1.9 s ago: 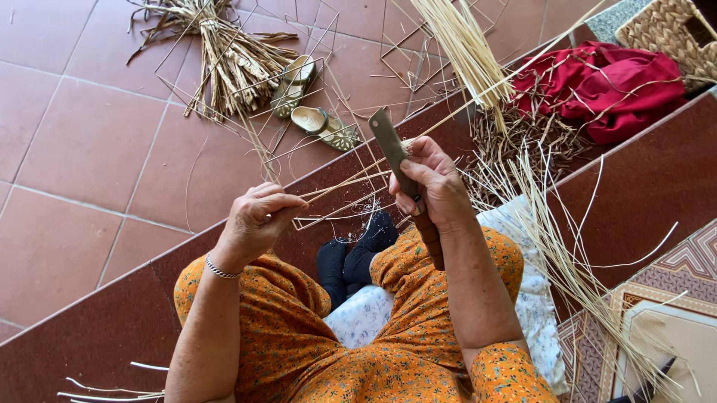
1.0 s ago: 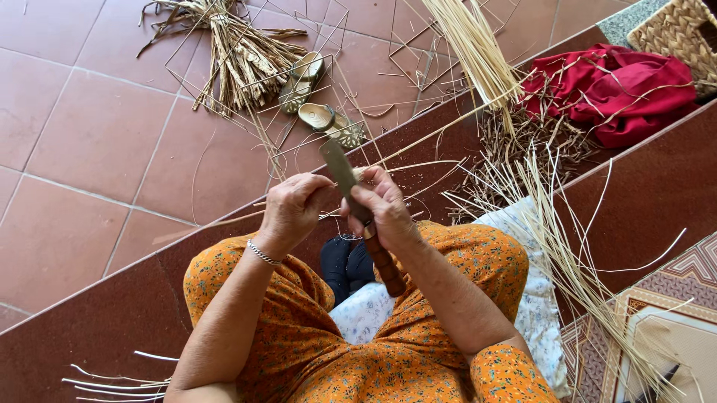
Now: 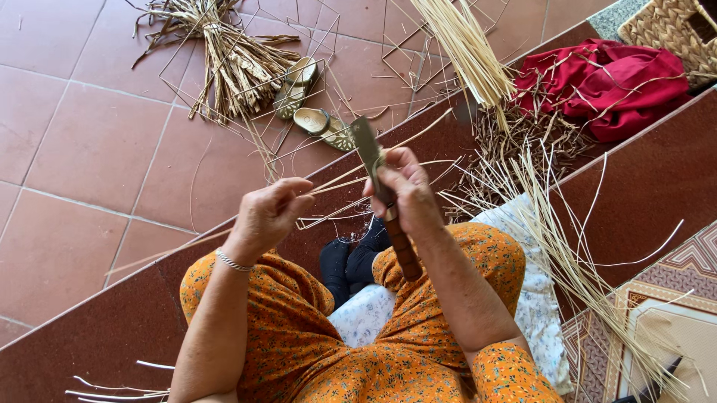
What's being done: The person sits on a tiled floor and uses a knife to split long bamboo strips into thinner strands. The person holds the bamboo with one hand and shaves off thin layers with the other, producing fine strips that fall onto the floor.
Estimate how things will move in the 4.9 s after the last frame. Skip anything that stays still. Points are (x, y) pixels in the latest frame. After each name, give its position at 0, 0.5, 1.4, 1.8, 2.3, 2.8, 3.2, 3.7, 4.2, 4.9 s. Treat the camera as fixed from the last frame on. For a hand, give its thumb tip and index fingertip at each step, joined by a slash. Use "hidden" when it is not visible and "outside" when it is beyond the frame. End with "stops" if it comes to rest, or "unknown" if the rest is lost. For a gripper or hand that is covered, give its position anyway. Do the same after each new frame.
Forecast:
knife with a brown wooden handle: (387, 201) (396, 199) (411, 192) (391, 204) (415, 184) (394, 202) (376, 213) (366, 225) stops
long thin bamboo strip: (286, 201) (271, 209) (258, 214) (241, 224) (245, 219) (227, 227) (147, 213) (289, 158) (353, 122) (401, 151)
left hand: (309, 200)/(310, 188) (305, 199)/(304, 193) (289, 192)/(284, 190) (293, 191)/(293, 192) (292, 190)/(288, 190) (289, 180)/(285, 180) (289, 172)/(287, 172) (286, 168)/(277, 150) (287, 162)/(286, 157) (329, 195)/(329, 188)
right hand: (381, 166)/(380, 160) (389, 162)/(387, 155) (410, 155)/(396, 124) (380, 173)/(370, 150) (417, 149)/(405, 130) (387, 165)/(380, 136) (362, 191)/(346, 173) (351, 189)/(341, 182) (348, 199)/(335, 169) (353, 192)/(344, 183)

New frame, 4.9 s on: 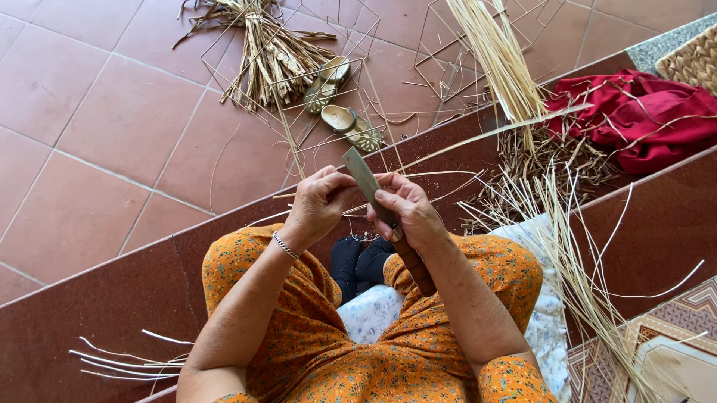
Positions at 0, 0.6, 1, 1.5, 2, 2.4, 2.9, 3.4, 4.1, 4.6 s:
knife with a brown wooden handle: (390, 222) (429, 203) (445, 197) (398, 216) (437, 199) (457, 192) (407, 203) (394, 198) (500, 194) (499, 197)
long thin bamboo strip: (432, 156) (396, 168) (373, 173) (326, 193) (305, 199) (298, 197) (323, 156) (530, 177) hidden hidden
left hand: (355, 191)/(356, 185) (332, 192)/(332, 187) (306, 194)/(307, 190) (341, 197)/(341, 191) (313, 200)/(316, 198) (300, 202)/(303, 197) (314, 156)/(321, 150) (566, 236)/(592, 247) (364, 147)/(362, 138) (360, 192)/(357, 191)
right hand: (380, 190)/(372, 181) (424, 166)/(419, 162) (446, 159)/(444, 155) (393, 182)/(392, 178) (431, 165)/(430, 162) (464, 154)/(461, 149) (420, 164)/(416, 156) (402, 171)/(399, 166) (526, 174)/(531, 156) (518, 173)/(523, 151)

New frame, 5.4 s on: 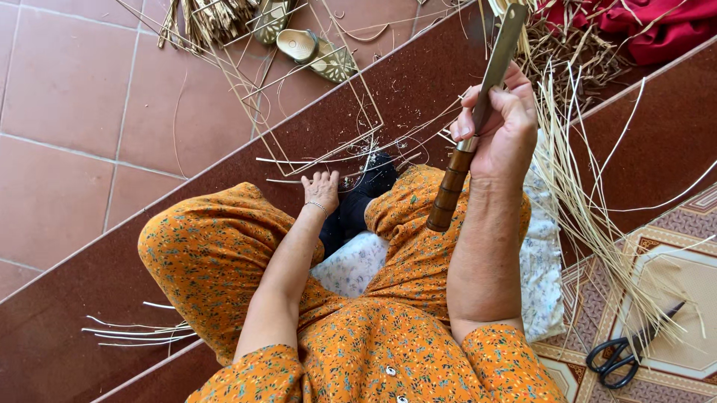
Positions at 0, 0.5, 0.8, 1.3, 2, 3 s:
knife with a brown wooden handle: (476, 121) (460, 125) (380, 178) (327, 170) (380, 158) (431, 145)
long bamboo strip, slightly thicker: (361, 156) (375, 144) (267, 121) (282, 91) (333, 116) (265, 155)
left hand: (332, 189)/(337, 174) (347, 152)/(348, 151) (277, 128)/(279, 123) (279, 144)/(277, 139) (269, 156)/(272, 147) (229, 161)/(229, 156)
right hand: (495, 91)/(499, 62) (474, 87)/(476, 57) (368, 144)/(351, 109) (309, 140)/(299, 118) (366, 118)/(364, 100) (431, 99)/(429, 77)

